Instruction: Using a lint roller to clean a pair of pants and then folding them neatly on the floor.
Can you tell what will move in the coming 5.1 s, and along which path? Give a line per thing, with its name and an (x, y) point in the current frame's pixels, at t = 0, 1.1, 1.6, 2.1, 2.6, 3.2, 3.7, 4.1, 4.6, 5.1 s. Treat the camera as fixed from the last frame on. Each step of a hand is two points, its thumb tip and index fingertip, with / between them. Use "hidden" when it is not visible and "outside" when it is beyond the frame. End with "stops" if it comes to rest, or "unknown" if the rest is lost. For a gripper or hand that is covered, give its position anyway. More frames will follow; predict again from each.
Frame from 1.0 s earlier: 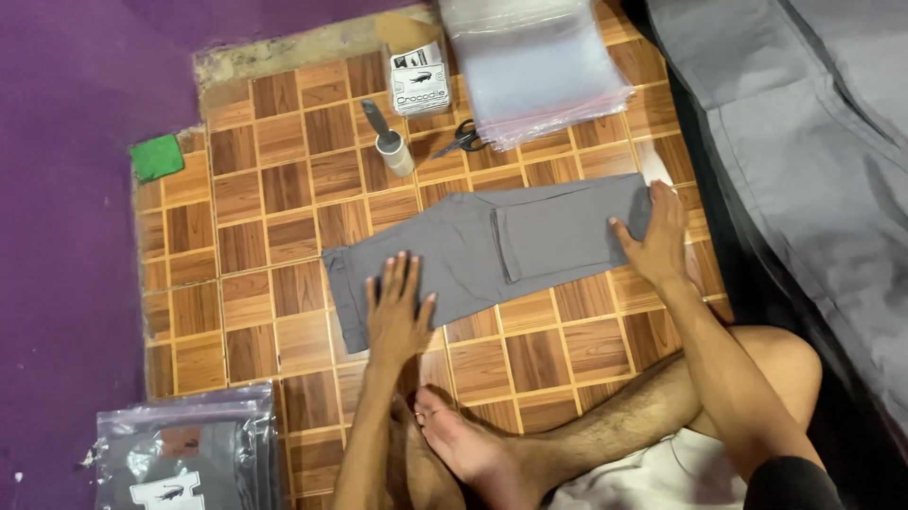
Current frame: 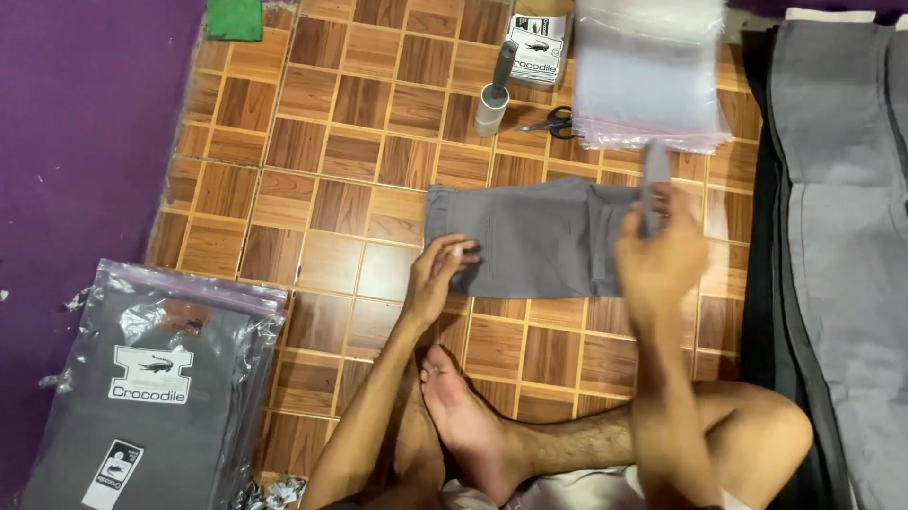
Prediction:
gray pants: (539, 241) (503, 237) (508, 245) (509, 244) (524, 242) (513, 247) (526, 242) (521, 246) (529, 245) (524, 250)
lint roller with gray handle: (494, 96) (494, 96) (494, 96) (501, 119) (460, 263) (590, 222) (496, 304) (610, 283) (629, 161) (691, 245)
left hand: (457, 249)/(464, 235) (450, 240)/(452, 205) (453, 253)/(439, 215) (447, 267)/(435, 231) (446, 266)/(438, 238) (448, 268)/(439, 234) (451, 270)/(449, 235) (457, 272)/(438, 231) (480, 261)/(468, 227) (447, 315)/(472, 305)
right hand: (638, 214)/(652, 188) (537, 216)/(555, 194) (533, 212)/(567, 170) (526, 113)/(528, 110) (473, 295)/(482, 289) (592, 251)/(596, 261) (500, 333)/(506, 346) (607, 311)/(607, 327) (590, 214)/(608, 205) (657, 281)/(669, 285)

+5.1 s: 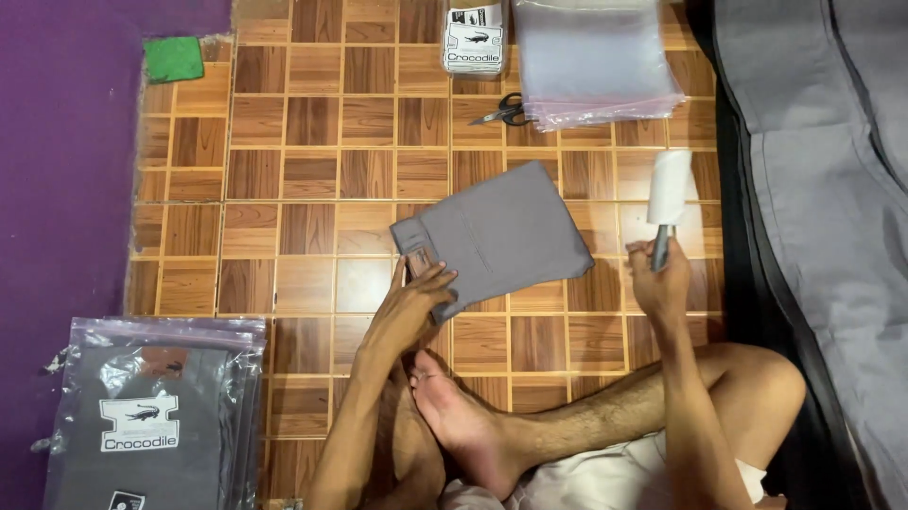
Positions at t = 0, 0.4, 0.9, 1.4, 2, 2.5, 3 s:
lint roller with gray handle: (665, 207) (483, 291) (604, 240) (468, 246) (512, 147) (408, 52) (430, 50)
left hand: (426, 315)/(450, 301) (466, 292)/(452, 248) (458, 289)/(429, 241) (442, 274)/(417, 238) (440, 272)/(411, 236) (439, 275)/(409, 239) (421, 222)/(420, 208)
right hand: (635, 249)/(647, 252) (493, 328)/(503, 321) (596, 275)/(606, 285) (482, 279)/(495, 278) (540, 155)/(550, 132) (406, 21)/(410, 25) (471, 219)/(459, 172)

